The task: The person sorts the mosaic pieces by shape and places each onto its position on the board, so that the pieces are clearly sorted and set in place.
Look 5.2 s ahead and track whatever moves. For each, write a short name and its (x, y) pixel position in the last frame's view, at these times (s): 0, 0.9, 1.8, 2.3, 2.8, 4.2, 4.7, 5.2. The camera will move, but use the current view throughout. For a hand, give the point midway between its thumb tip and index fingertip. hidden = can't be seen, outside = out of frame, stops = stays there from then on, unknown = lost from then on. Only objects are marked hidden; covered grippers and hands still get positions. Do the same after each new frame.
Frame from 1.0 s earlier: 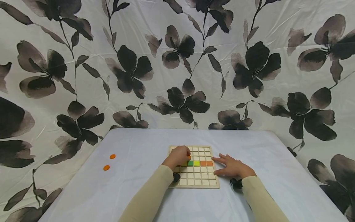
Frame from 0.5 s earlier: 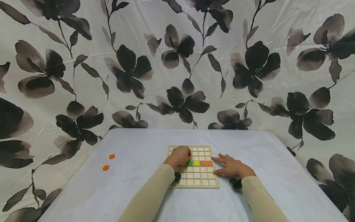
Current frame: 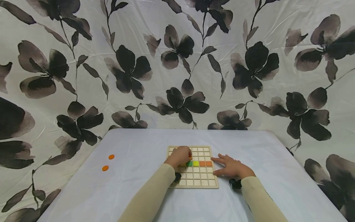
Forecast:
left hand: (186, 158) (180, 154) (163, 153) (152, 154) (137, 155) (106, 162) (105, 165) (103, 165)

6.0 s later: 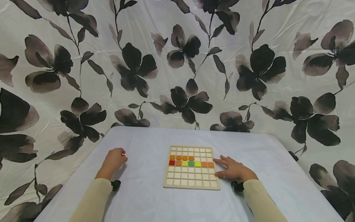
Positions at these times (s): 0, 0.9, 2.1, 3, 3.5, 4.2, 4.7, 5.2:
round orange mosaic piece: (123, 154) (144, 152) (157, 150) (168, 150) (173, 151) (179, 152) (185, 153) (191, 153)
left hand: (121, 156) (143, 154) (155, 153) (166, 152) (171, 152) (177, 153) (183, 155) (188, 155)

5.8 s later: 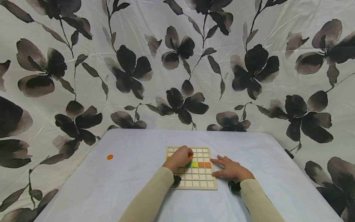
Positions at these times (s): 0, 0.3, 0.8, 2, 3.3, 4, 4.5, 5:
round orange mosaic piece: (190, 154) (193, 155) (195, 156) (196, 160) stops
left hand: (187, 156) (189, 157) (190, 159) (188, 155) (169, 154) (153, 152) (138, 153) (126, 156)

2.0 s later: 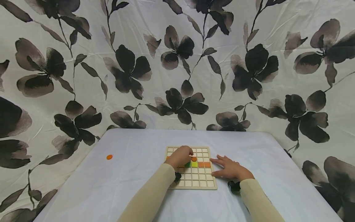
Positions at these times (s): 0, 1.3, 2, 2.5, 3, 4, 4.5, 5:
left hand: (187, 156) (168, 154) (152, 153) (137, 154) (125, 156) (110, 158) (109, 161) (106, 162)

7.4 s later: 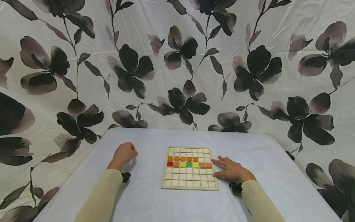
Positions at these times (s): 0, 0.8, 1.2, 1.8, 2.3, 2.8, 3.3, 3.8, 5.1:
round orange mosaic piece: (135, 151) (147, 151) (154, 152) (165, 153) (172, 155) (179, 156) (186, 157) (192, 156) (200, 158)
left hand: (130, 152) (144, 151) (151, 152) (162, 154) (169, 155) (175, 158) (183, 158) (188, 159) (196, 159)

